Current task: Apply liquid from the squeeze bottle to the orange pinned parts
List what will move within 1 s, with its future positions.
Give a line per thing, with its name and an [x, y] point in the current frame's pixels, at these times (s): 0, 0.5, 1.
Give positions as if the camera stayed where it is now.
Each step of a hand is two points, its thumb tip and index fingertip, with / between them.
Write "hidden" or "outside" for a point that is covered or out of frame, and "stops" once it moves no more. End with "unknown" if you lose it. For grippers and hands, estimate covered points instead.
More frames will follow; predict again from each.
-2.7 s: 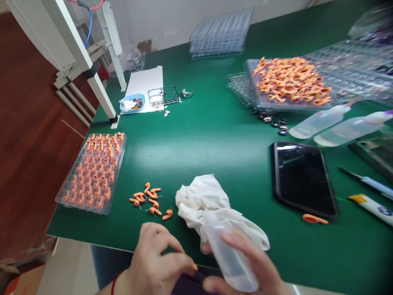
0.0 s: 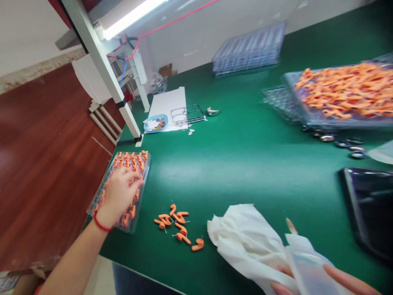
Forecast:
left hand: [142, 182]/[143, 183] [204, 247]/[200, 250] outside

